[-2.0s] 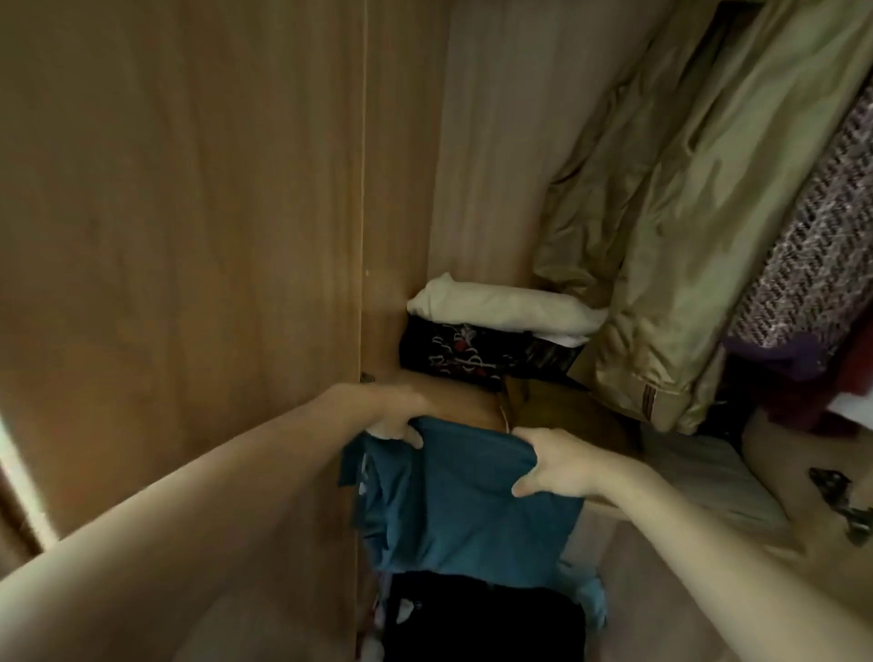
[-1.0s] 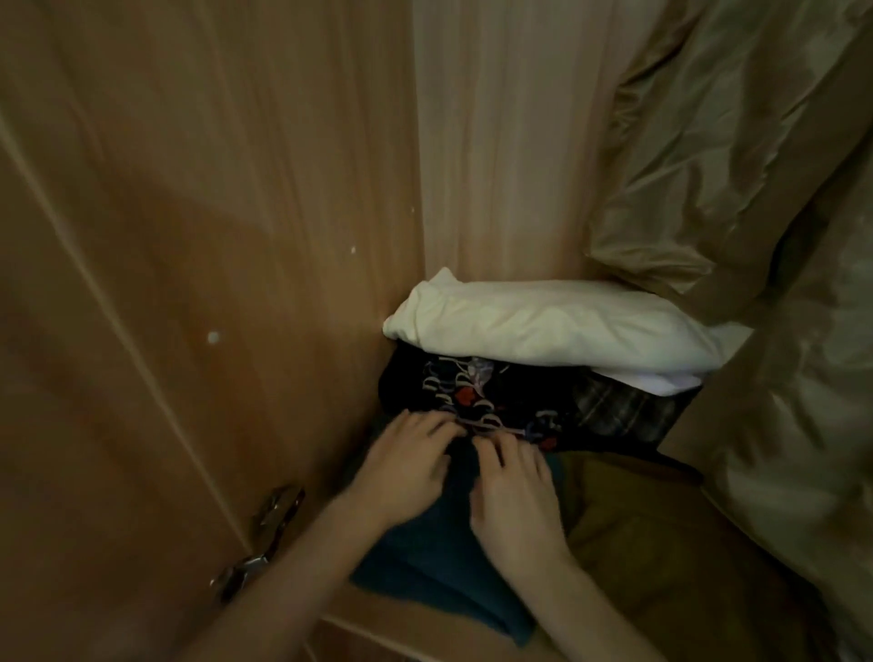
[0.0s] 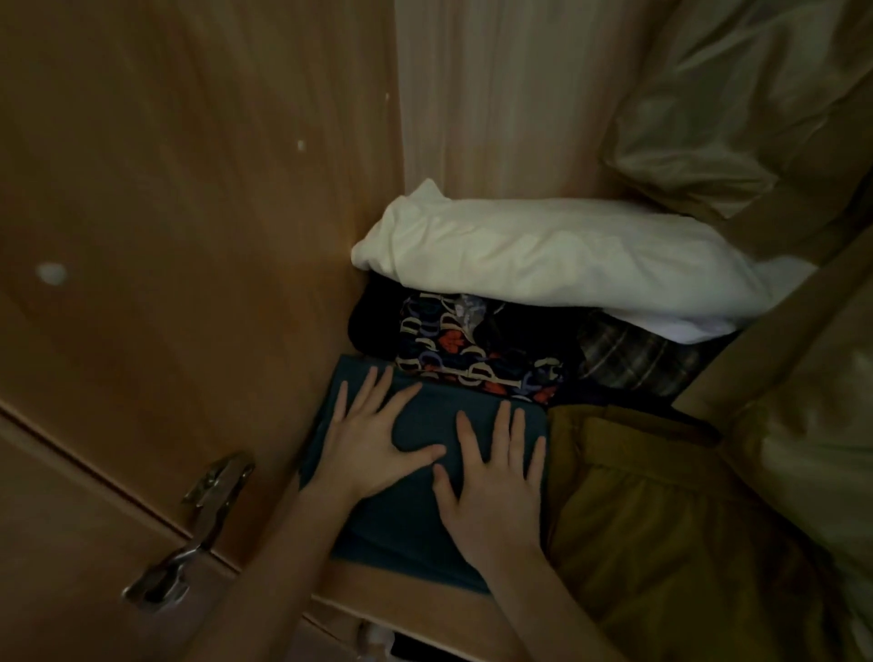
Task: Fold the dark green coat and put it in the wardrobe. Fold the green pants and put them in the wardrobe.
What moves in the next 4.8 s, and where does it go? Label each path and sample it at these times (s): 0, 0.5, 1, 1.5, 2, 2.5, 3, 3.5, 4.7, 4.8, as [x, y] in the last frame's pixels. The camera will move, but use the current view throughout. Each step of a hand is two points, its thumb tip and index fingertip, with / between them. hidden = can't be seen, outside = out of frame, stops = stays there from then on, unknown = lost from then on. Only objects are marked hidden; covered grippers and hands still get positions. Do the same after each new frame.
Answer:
left hand: [443, 446]/[419, 379] [424, 416]/[415, 387] [345, 450]/[313, 366] outside/[438, 655] unknown
right hand: [437, 465]/[465, 419] [435, 462]/[460, 413] [549, 466]/[567, 386] outside unknown

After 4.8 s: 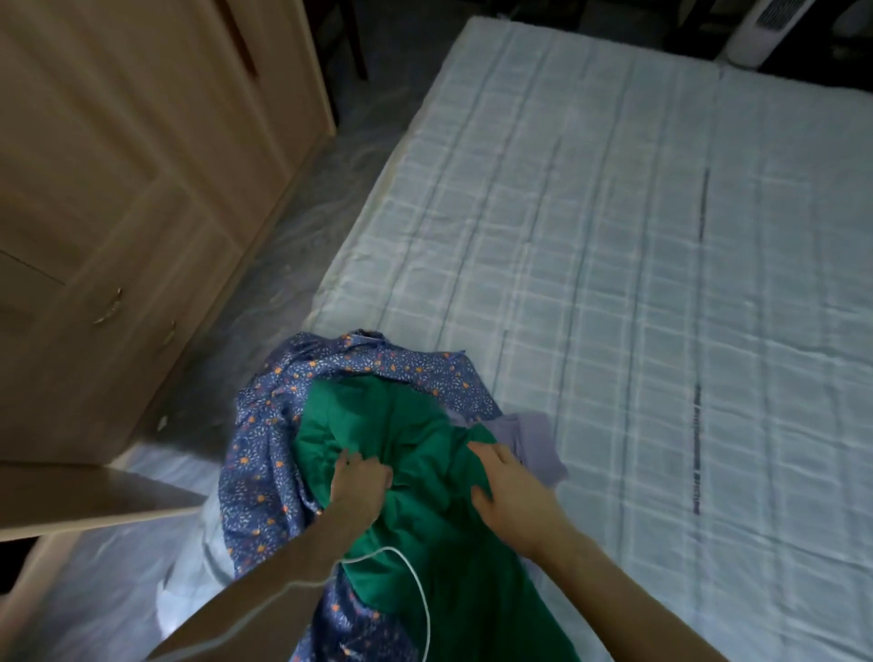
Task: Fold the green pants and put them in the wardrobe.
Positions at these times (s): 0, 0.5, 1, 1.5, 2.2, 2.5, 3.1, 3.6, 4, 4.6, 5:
green pants: [434, 516] [487, 568] outside outside outside outside outside outside outside outside outside
left hand: [376, 481]/[384, 477] [527, 498]/[525, 500] outside/[738, 620] outside outside outside unknown
right hand: [475, 488]/[471, 442] [515, 516]/[510, 490] outside outside outside outside unknown

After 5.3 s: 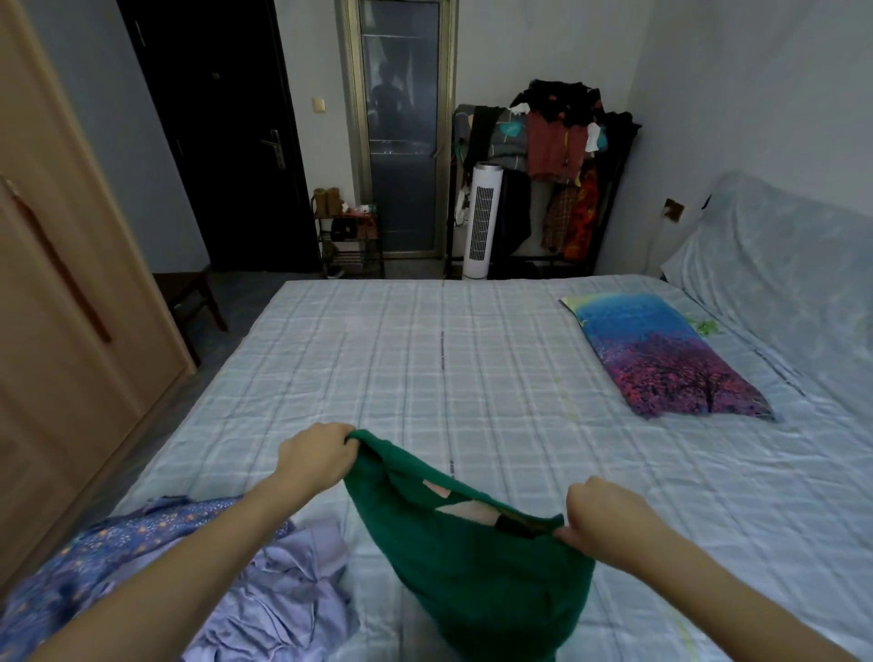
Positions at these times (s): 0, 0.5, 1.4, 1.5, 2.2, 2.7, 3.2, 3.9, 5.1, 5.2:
green pants: [484, 573] [459, 558] [458, 550] [457, 536] [416, 565] [426, 510] [439, 188] [438, 511] [444, 585] [443, 586]
left hand: [348, 438]/[350, 450] [364, 434]/[364, 453] [366, 428]/[382, 413] [344, 421]/[369, 409] [275, 497]/[288, 490] [317, 449]/[323, 462] [335, 178]/[347, 163] [332, 655]/[377, 585] outside outside
right hand: [548, 529]/[580, 525] [554, 477]/[572, 497] [543, 469]/[540, 441] [555, 454]/[549, 426] [509, 496]/[503, 491] [519, 465]/[526, 468] [551, 168]/[546, 162] [543, 622]/[529, 603] outside outside

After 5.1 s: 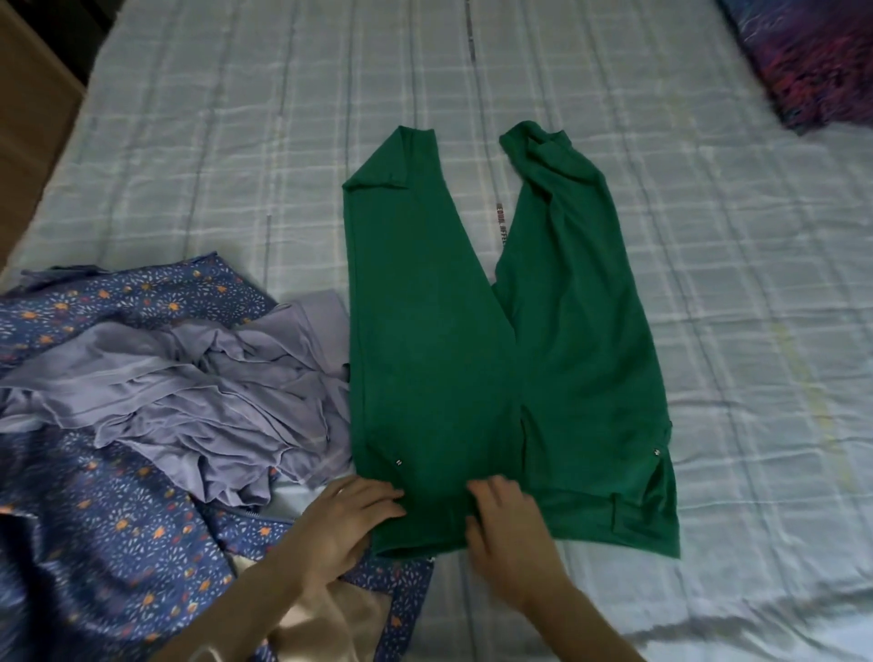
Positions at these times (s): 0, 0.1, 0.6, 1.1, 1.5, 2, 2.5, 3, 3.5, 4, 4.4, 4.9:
green pants: [507, 369] [507, 370] [517, 358] [599, 357] [588, 350] [569, 354] [560, 310] [550, 278] [554, 274] [552, 269] [549, 262] [577, 218]
left hand: [349, 566]/[403, 525] [359, 539]/[400, 512] [378, 429]/[369, 431] [593, 364]/[588, 307] [601, 412]/[623, 364] [518, 413]/[524, 384] [484, 262]/[487, 266] [549, 203]/[526, 193] [536, 153]/[531, 161] [532, 154]/[532, 143] [450, 181]/[469, 179] [570, 106]/[566, 103]
right hand: [470, 525]/[470, 493] [448, 509]/[462, 495] [448, 496]/[449, 499] [636, 501]/[627, 483] [668, 533]/[675, 473] [642, 474]/[665, 447] [626, 300]/[633, 300] [610, 159]/[605, 161] [639, 151]/[633, 153] [582, 164]/[588, 145] [504, 194]/[514, 195] [603, 137]/[597, 127]

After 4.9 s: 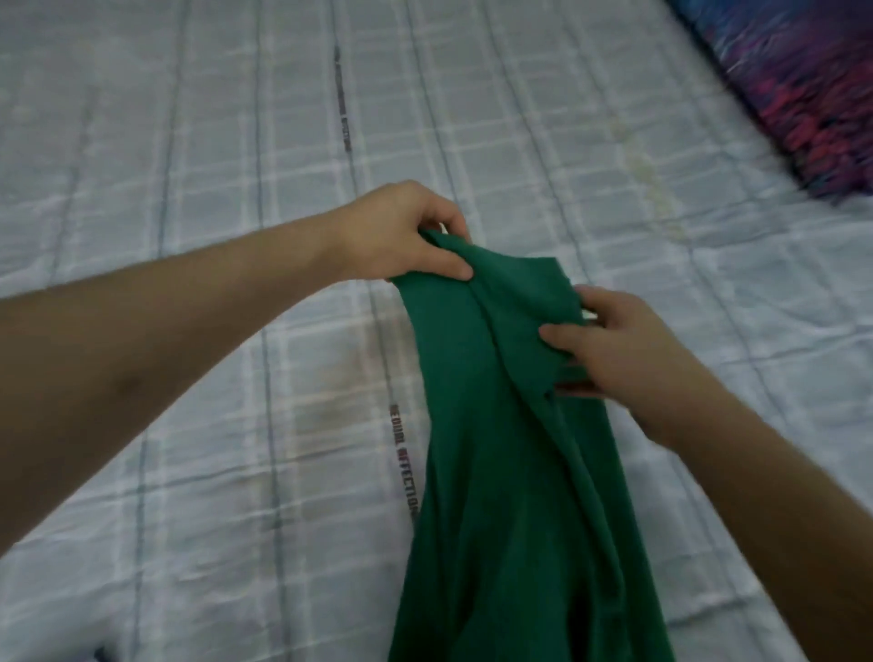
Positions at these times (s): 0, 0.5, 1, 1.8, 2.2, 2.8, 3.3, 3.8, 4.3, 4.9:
green pants: [511, 498] [530, 543] [551, 643] outside outside outside outside outside outside outside
left hand: [473, 272]/[467, 263] [512, 402]/[521, 375] outside/[513, 584] outside outside outside outside [458, 602]/[463, 560] [487, 571]/[494, 501] outside
right hand: [540, 327]/[526, 310] [603, 377]/[594, 327] [629, 661]/outside outside outside outside outside [610, 551]/[599, 528] [539, 504]/[543, 448] outside

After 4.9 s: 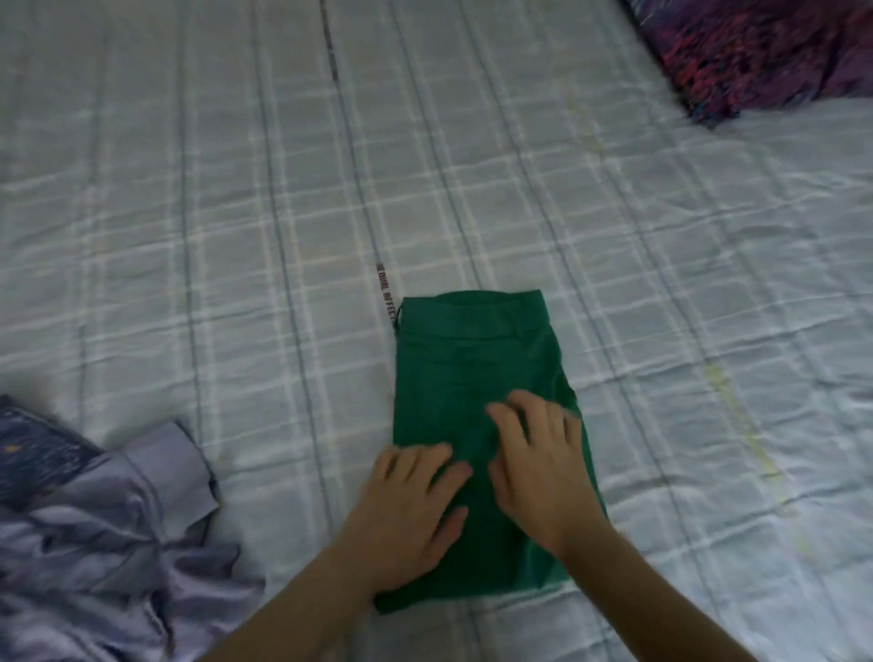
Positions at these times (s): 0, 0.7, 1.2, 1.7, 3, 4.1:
left hand: [468, 515]/[469, 468] [406, 579]/[416, 553] unknown
right hand: [498, 456]/[495, 403] [572, 541]/[540, 519] unknown

